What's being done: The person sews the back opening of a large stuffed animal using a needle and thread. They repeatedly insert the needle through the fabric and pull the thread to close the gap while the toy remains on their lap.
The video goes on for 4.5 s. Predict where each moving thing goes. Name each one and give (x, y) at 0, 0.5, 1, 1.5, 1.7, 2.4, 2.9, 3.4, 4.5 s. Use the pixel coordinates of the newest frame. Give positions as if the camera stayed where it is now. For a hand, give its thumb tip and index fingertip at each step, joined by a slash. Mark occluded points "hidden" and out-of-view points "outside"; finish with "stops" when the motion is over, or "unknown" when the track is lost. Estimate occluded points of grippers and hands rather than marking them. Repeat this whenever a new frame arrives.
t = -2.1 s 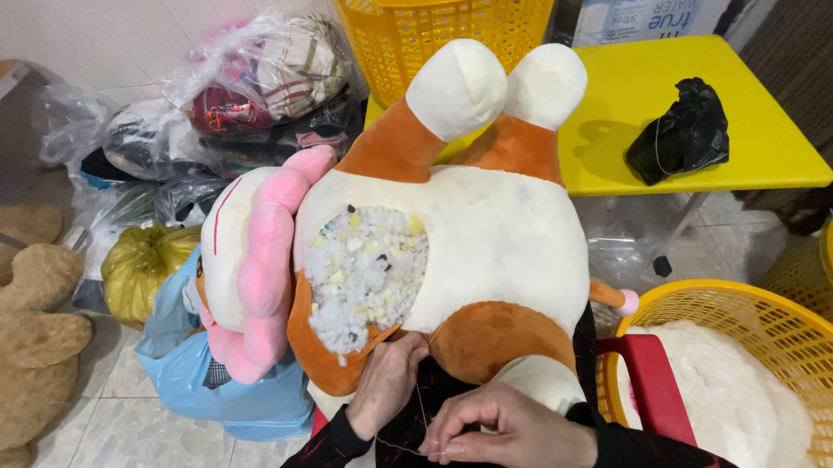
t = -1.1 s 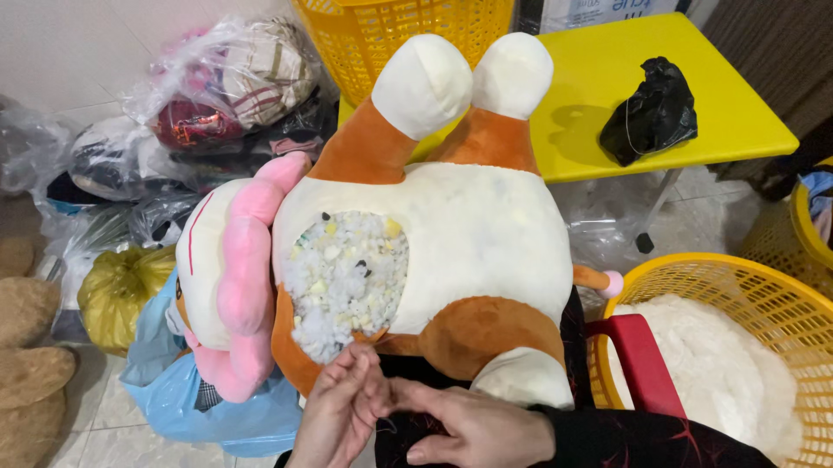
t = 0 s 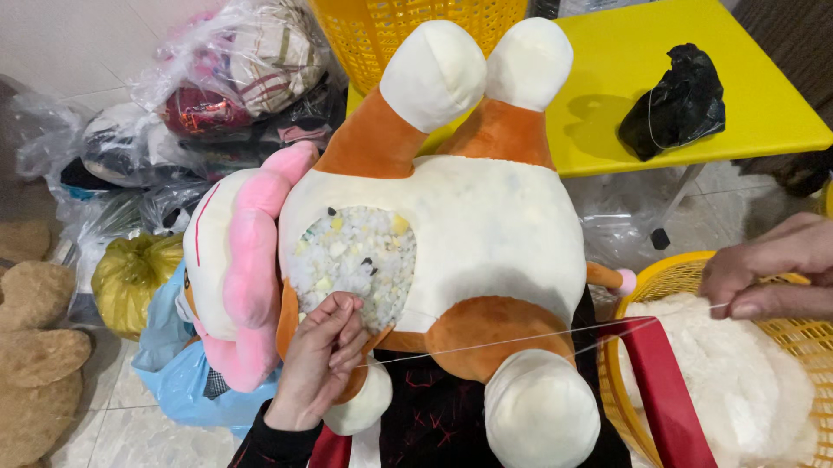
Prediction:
sewing needle with white thread: (696, 309) (680, 220) (550, 202) (590, 195) (617, 197) (757, 176) (618, 208) (626, 204) (433, 317)
left hand: (345, 304)/(356, 308) (377, 327)/(372, 313) (538, 200)/(532, 173) (480, 174)/(485, 192) (477, 156)/(477, 176) (484, 173)/(482, 186) (430, 249)/(423, 241) (428, 228)/(428, 226) (439, 383)/(432, 342)
right hand: (740, 309)/(724, 299) (706, 218)/(696, 218) (562, 210)/(556, 209) (609, 203)/(602, 207) (638, 208)/(632, 208) outside/(832, 177) (785, 163)/(775, 165) (651, 206)/(646, 197) (454, 315)/(452, 310)

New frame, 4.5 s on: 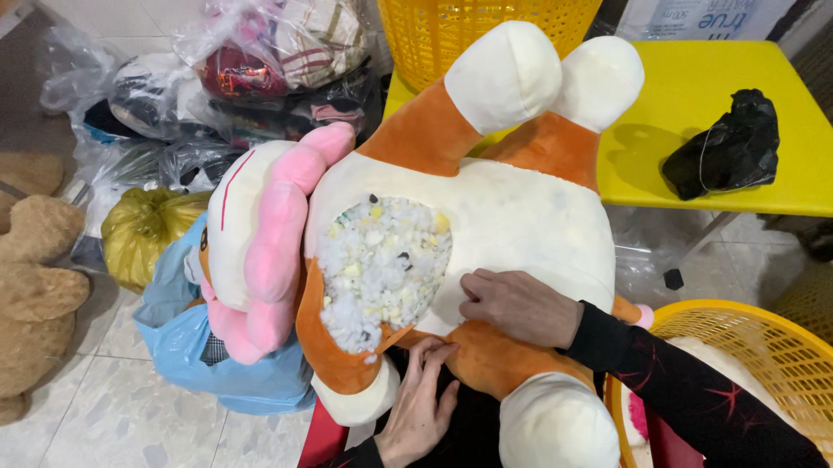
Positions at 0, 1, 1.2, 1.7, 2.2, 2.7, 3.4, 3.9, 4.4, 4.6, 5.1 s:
sewing needle with white thread: (459, 319) (457, 320) (457, 320) (455, 317) (456, 318) (453, 317) (437, 358) (659, 391) (656, 372) (658, 344) (479, 300)
left hand: (452, 386)/(451, 343) (453, 386)/(446, 331) (451, 387)/(443, 330) (442, 385)/(447, 323) (452, 332)/(449, 327) (457, 336)/(445, 326) (425, 387)/(418, 382) (454, 431)/(454, 416) (385, 457)/(381, 457) (389, 464)/(386, 459) (453, 340)/(446, 339)
right hand: (482, 321)/(480, 315) (479, 318)/(469, 315) (482, 314)/(469, 315) (468, 312)/(465, 317) (467, 314)/(465, 320) (471, 317)/(464, 318) (456, 381)/(457, 374) (828, 337)/(806, 332) (813, 305)/(801, 308) (737, 297)/(729, 297) (498, 301)/(494, 301)

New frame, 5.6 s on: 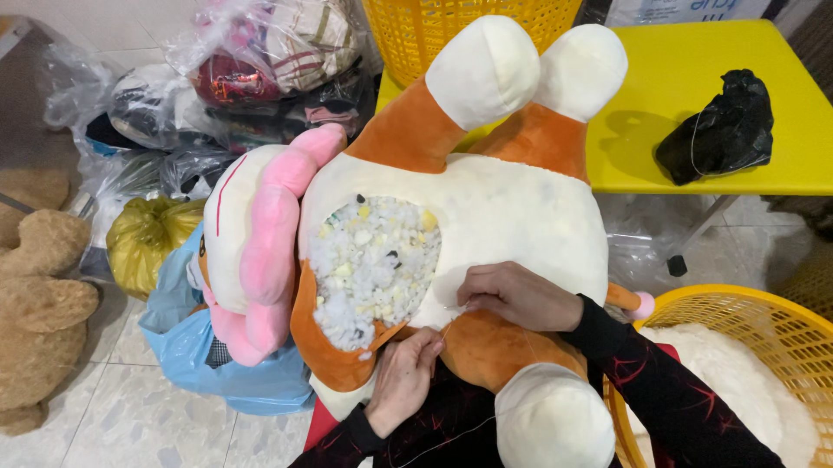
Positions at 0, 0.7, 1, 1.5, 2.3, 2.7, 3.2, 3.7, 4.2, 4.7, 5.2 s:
sewing needle with white thread: (457, 311) (452, 317) (451, 320) (447, 324) (444, 325) (445, 325) (447, 322) (446, 325) (452, 323) stops
left hand: (436, 342)/(441, 345) (432, 347)/(440, 342) (435, 349)/(443, 347) (437, 349)/(445, 349) (437, 351)/(443, 340) (436, 351)/(444, 340) (436, 350)/(445, 339) (433, 349)/(444, 336) (438, 358)/(448, 338) (444, 398)/(448, 349) (444, 338)/(445, 332)

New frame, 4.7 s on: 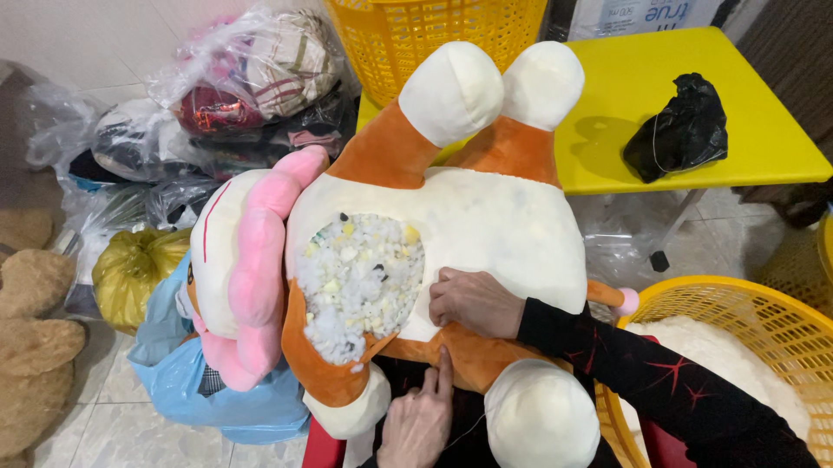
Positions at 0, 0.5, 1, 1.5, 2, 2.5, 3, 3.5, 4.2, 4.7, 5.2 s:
sewing needle with white thread: (440, 331) (438, 329) (440, 320) (425, 332) (433, 326) (433, 330) (434, 325) (435, 337) (447, 358) (524, 357) (505, 329)
left hand: (437, 406)/(438, 357) (431, 345)/(432, 339) (441, 337)/(434, 335) (434, 344)/(427, 331) (437, 340)/(431, 332) (441, 338)/(431, 334) (442, 338)/(430, 340) (413, 370)/(404, 370) (437, 412)/(437, 391) outside outside
right hand: (445, 322)/(449, 324) (457, 314)/(444, 314) (453, 312)/(450, 311) (450, 332)/(458, 322) (450, 317)/(444, 315) (453, 318)/(445, 316) (447, 318)/(447, 314) (447, 326)/(444, 319) (478, 361)/(469, 365) (536, 332)/(524, 336) (512, 326)/(498, 327)

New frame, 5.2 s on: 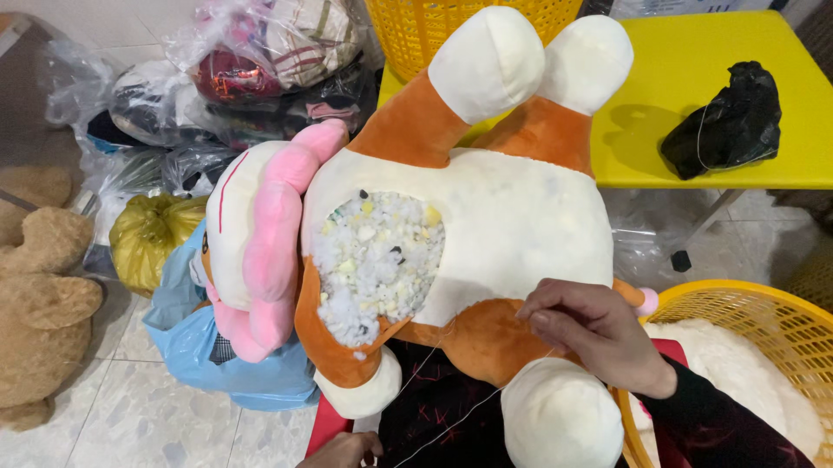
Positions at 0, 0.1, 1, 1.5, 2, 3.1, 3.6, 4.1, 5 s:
sewing needle with white thread: (523, 319) (507, 322) (449, 322) (446, 320) (434, 321) (626, 328) (662, 304) (544, 292) (478, 302)
left hand: (372, 465)/(376, 453) (380, 456)/(387, 444) (442, 330)/(442, 334) (438, 327)/(438, 332) (444, 332)/(441, 330) (422, 439)/(433, 421) (372, 457)/(390, 437) (450, 340)/(440, 342) (425, 382)/(426, 390)
right hand: (538, 318)/(522, 318) (522, 324)/(509, 323) (478, 325)/(470, 320) (482, 324)/(474, 320) (464, 325)/(451, 320) (673, 265)/(660, 264) (726, 247)/(718, 249) (564, 293)/(555, 290) (495, 301)/(489, 302)

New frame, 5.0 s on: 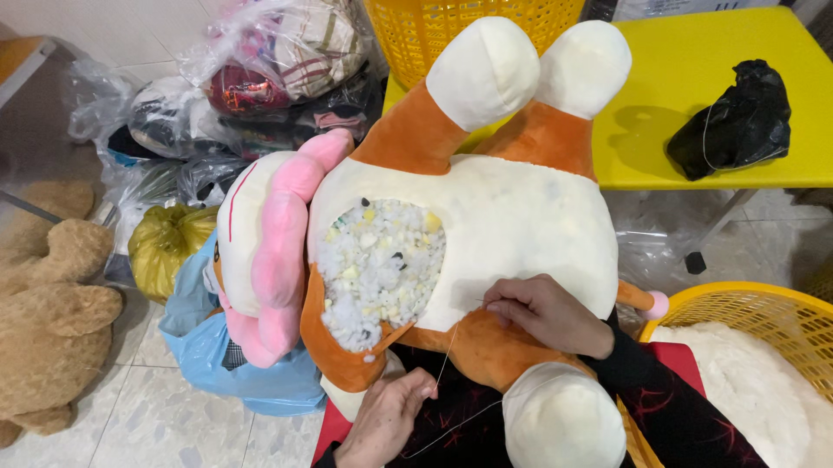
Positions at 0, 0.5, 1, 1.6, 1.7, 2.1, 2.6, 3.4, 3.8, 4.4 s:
sewing needle with white thread: (479, 307) (476, 301) (477, 299) (470, 309) (467, 312) (454, 314) stops
left hand: (427, 387)/(429, 395) (432, 362)/(434, 374) (431, 363)/(435, 374) (451, 343)/(440, 336) (450, 338)/(442, 333) (445, 330)/(446, 337) (444, 332)/(445, 338) (442, 331)/(446, 337) (443, 331)/(445, 336) (444, 329)/(441, 328)
right hand: (495, 305)/(489, 307) (491, 306)/(487, 307) (490, 306)/(486, 308) (491, 312)/(483, 309) (497, 315)/(479, 313) (477, 310)/(471, 310) (473, 314)/(479, 317) stops

